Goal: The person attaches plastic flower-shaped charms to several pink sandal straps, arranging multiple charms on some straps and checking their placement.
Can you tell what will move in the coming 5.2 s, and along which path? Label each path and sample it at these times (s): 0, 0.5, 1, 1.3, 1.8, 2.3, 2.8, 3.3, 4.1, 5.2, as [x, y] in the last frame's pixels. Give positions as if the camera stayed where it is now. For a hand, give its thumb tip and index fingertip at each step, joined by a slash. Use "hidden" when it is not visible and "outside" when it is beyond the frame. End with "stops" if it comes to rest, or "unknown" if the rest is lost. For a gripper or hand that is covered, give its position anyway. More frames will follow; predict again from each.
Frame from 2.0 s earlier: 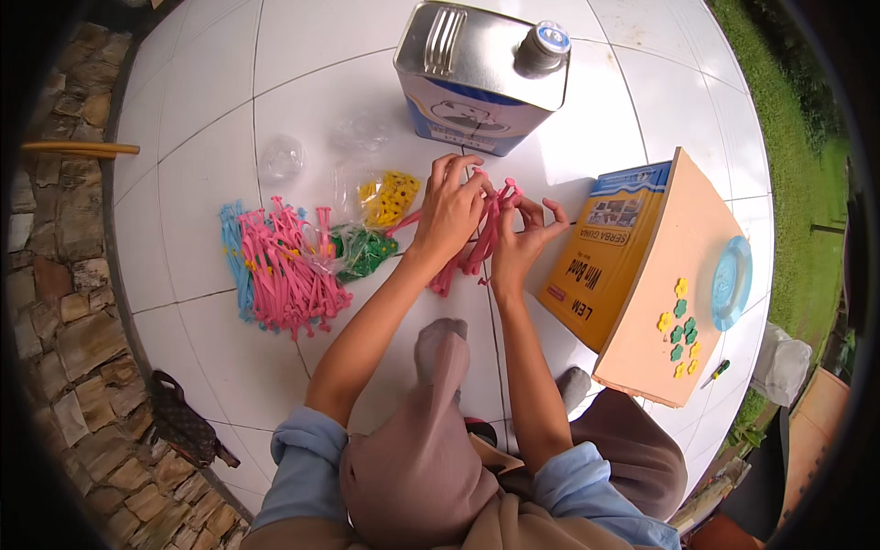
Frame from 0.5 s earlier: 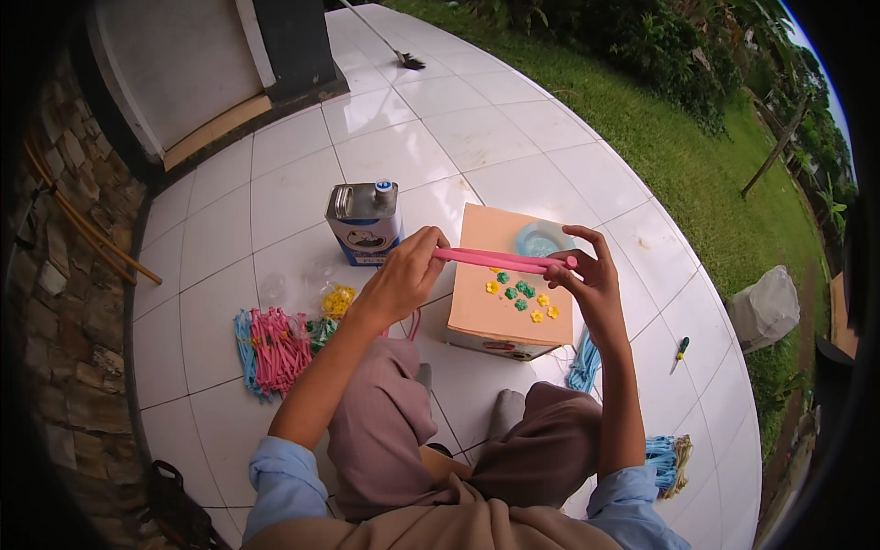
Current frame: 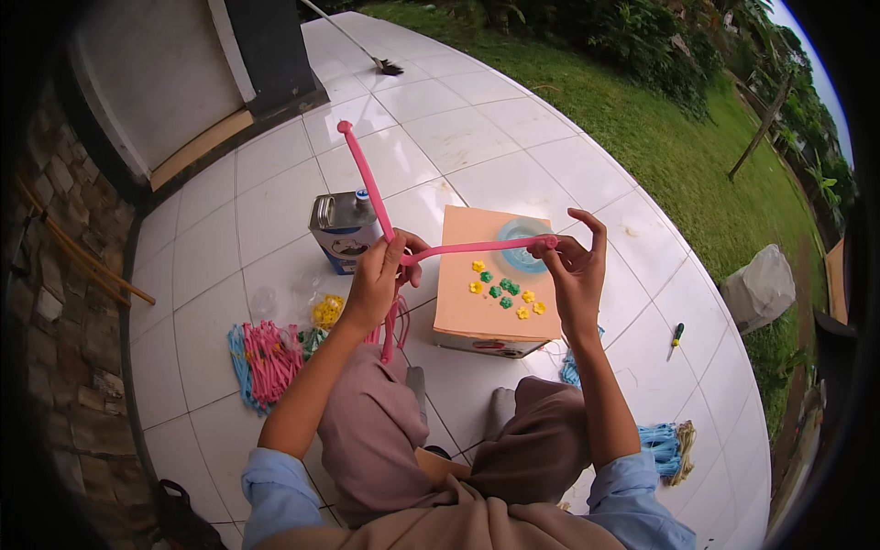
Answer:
pink sandal strap: [406, 256] [435, 265] [435, 277] [433, 276] [439, 274] [449, 286] [462, 283] [466, 280] [465, 263] [468, 268]
pink sandal strap: [390, 327] [422, 325] [415, 317] [422, 313] [425, 312] [440, 327] [460, 347] [445, 335] [455, 326] [463, 319]
yellow flower charm: [539, 308] [539, 308] [539, 308] [540, 308] [530, 310] [487, 289] [489, 294] [518, 269] [542, 243] [519, 252]
left hand: [406, 236]/[418, 255] [445, 268]/[422, 270] [444, 282]/[426, 280] [441, 278]/[423, 279] [450, 277]/[432, 278] [478, 285]/[451, 275] [482, 287]/[450, 282] [478, 279]/[464, 278] [473, 261]/[462, 265] [491, 259]/[463, 265]
right hand: [541, 241]/[564, 215] [561, 237]/[585, 217] [559, 296]/[558, 278] [545, 314]/[545, 290] [530, 324]/[523, 292] [492, 308]/[498, 269] [495, 312]/[524, 259] [522, 278]/[559, 246] [551, 246]/[590, 230] [527, 248]/[565, 225]

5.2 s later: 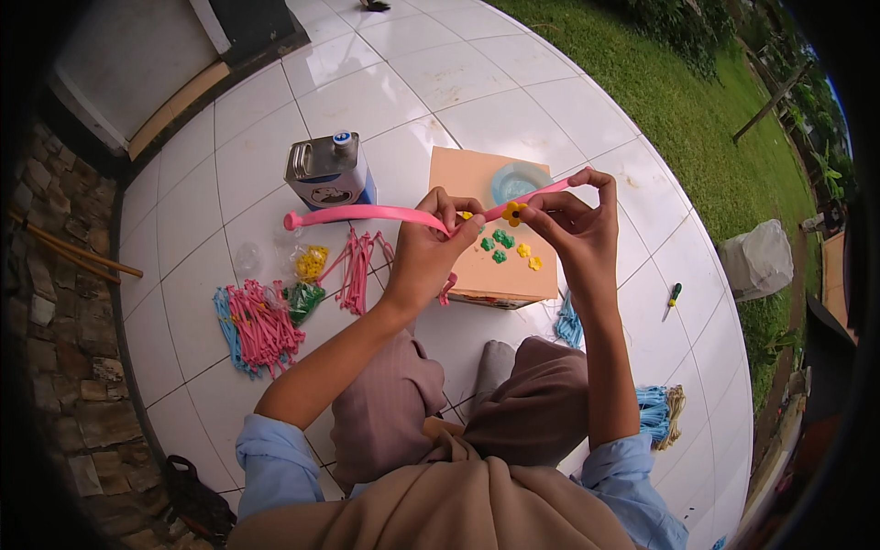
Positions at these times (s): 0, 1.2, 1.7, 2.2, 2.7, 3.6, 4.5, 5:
pink sandal strap: [454, 228] [456, 238] [466, 249] [458, 232] [360, 121] [386, 285] [383, 304] [396, 306]
pink sandal strap: [448, 286] [447, 294] [446, 296] [445, 298] [415, 225] [449, 207] [380, 244] [407, 264]
yellow flower charm: [514, 213] [505, 220] [507, 231] [500, 224] [375, 95] hidden [384, 305] [405, 314]
left hand: [481, 217]/[449, 224] [487, 224]/[452, 232] [488, 237]/[463, 240] [480, 230]/[455, 234] [362, 108]/[374, 119] [408, 211]/[409, 212] [394, 215]/[405, 217] [409, 240]/[450, 238]
right hand: [524, 208]/[569, 181] [522, 205]/[562, 173] [510, 237]/[520, 201] [517, 222]/[519, 193] [408, 240]/[430, 187] [515, 229]/[536, 185] [521, 217]/[577, 175] [544, 212]/[594, 174]

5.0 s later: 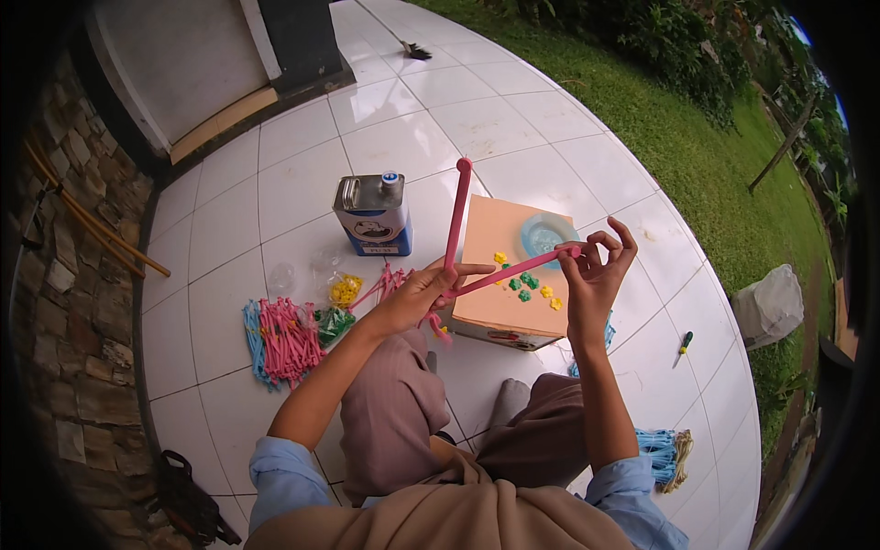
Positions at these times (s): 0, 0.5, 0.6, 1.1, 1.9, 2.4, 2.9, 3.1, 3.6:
pink sandal strap: [436, 324] [427, 305] [442, 299] [375, 291] [448, 328] [445, 328] [464, 339] hidden hidden
pink sandal strap: [450, 289] [445, 267] [433, 255] [427, 262] [442, 270] [442, 277] [449, 277] [453, 263] [474, 259]
yellow flower charm: [443, 331] [445, 323] [459, 311] hidden hidden hidden hidden hidden hidden
green flower charm: [514, 285] [514, 285] [514, 285] [514, 285] [513, 286] [475, 283] [474, 279] [489, 248] [481, 248]
left hand: [454, 267]/[486, 271] [448, 258]/[457, 255] [440, 243]/[453, 244] [431, 249]/[438, 259] [457, 256]/[449, 271] [473, 279]/[458, 277] [473, 275]/[460, 276] [458, 251]/[469, 266] [474, 258]/[486, 261]
right hand: [566, 251]/[609, 219] [556, 271]/[580, 232] [527, 300]/[535, 260] [533, 296]/[532, 270] [518, 295]/[512, 266] [481, 297]/[486, 258] [485, 288]/[499, 258] [501, 252]/[539, 215] [493, 243]/[528, 215]

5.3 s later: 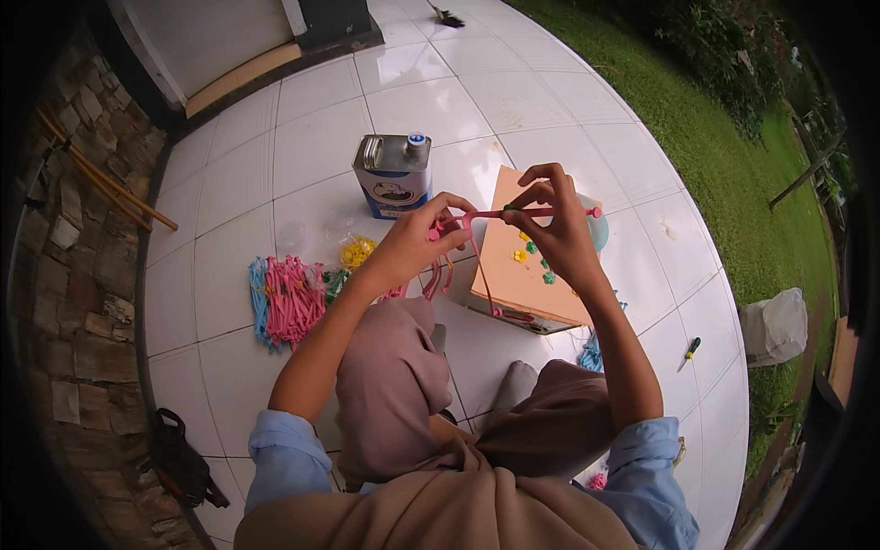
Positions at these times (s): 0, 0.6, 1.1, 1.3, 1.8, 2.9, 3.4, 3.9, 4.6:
pink sandal strap: [437, 275] [334, 263] [320, 289] [320, 289] [320, 289] hidden hidden hidden hidden
pink sandal strap: [470, 216] [339, 258] [321, 285] [321, 285] [321, 285] hidden hidden hidden hidden
pink sandal strap: hidden hidden [415, 257] [415, 257] [426, 275] [396, 170] [508, 221] [535, 256] [475, 216]
pink sandal strap: hidden hidden hidden hidden [421, 278] [386, 231] [440, 262] [498, 298] [453, 279]
left hand: [467, 230]/[466, 209] [305, 232]/[312, 231] [305, 277]/[306, 268] [405, 264]/[410, 256] [416, 262]/[436, 241] [396, 162]/[418, 175] [505, 203]/[506, 235] [525, 253]/[514, 278] [481, 208]/[482, 229]
right hand: [507, 221]/[521, 186] [316, 274]/[322, 265] [352, 271]/[347, 258] [439, 271]/[448, 260] [437, 280]/[452, 260] [483, 179]/[500, 140] [566, 247]/[581, 210] [613, 237]/[662, 210] [560, 279]/[558, 266]

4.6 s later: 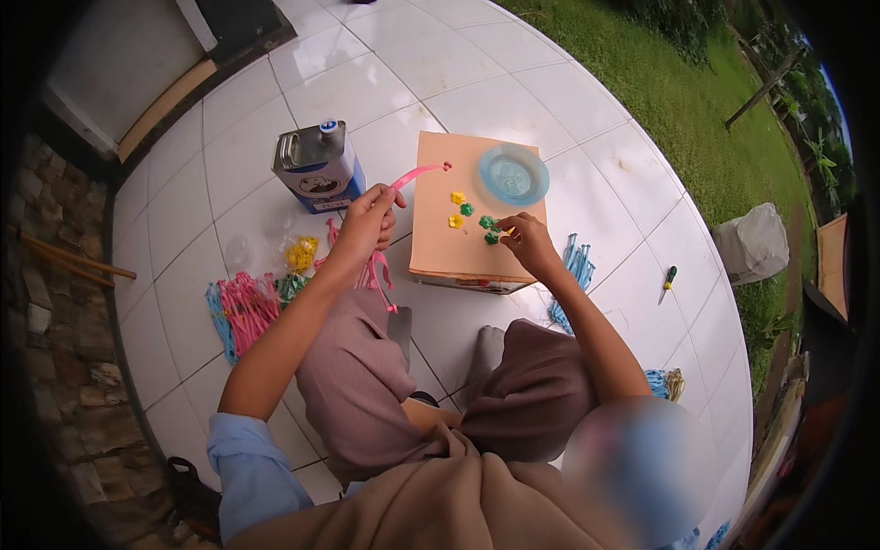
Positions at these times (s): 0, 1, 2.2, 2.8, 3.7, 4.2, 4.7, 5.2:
pink sandal strap: [386, 195] [405, 213] [440, 210] [437, 222] [371, 174] [355, 286] [369, 262] [364, 253]
pink sandal strap: [381, 267] [391, 290] [401, 300] [414, 281] [432, 254] [396, 215] [382, 209] [371, 209]
green flower charm: [492, 238] [451, 224] [464, 197] [463, 211] [359, 165] hidden hidden hidden
yellow flower charm: [455, 220] [455, 220] [455, 220] [455, 220] [455, 220] [455, 220] [458, 221] [479, 176]
left hand: [393, 185]/[400, 207] [438, 209]/[432, 218] [449, 208]/[452, 203] [452, 219]/[448, 219] [355, 168]/[346, 149] [400, 221]/[401, 211] [381, 212]/[389, 200] [375, 197]/[394, 195]
right hand: [504, 238]/[499, 224] [456, 234]/[464, 193] [471, 192]/[508, 165] [469, 208]/[474, 167] [419, 241]/[426, 191] [466, 232]/[471, 184] [463, 220]/[462, 207] [489, 179]/[485, 165]

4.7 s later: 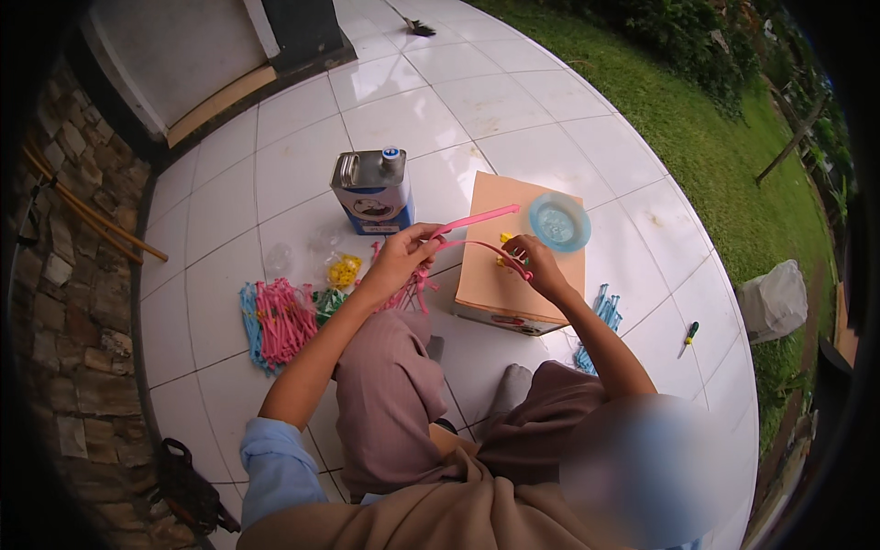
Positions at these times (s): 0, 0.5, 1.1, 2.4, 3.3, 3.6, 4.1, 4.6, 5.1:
pink sandal strap: [419, 286] [419, 276] [467, 300] hidden hidden hidden [345, 239] [303, 312] [287, 310]
pink sandal strap: [437, 238] [429, 236] [475, 259] [466, 255] [475, 255] [476, 248] [365, 217] [303, 306] [291, 312]
yellow flower charm: [503, 258] [530, 219] [559, 223] [514, 224] [517, 223] [511, 217] [367, 280] [307, 306] [290, 310]
left hand: [436, 241]/[444, 230] [436, 225]/[452, 227] [488, 237]/[497, 234] [492, 243]/[460, 263] [495, 247]/[465, 268] [493, 244]/[470, 253] [365, 178]/[344, 161] [299, 289]/[287, 275] [353, 279]/[352, 270]
right hand: [507, 258]/[507, 246] [537, 222]/[535, 209] [556, 234]/[566, 207] [516, 231]/[552, 205] [507, 225]/[552, 188] [508, 217]/[565, 166] [508, 162]/[508, 149] [308, 320]/[308, 314] [396, 274]/[393, 265]

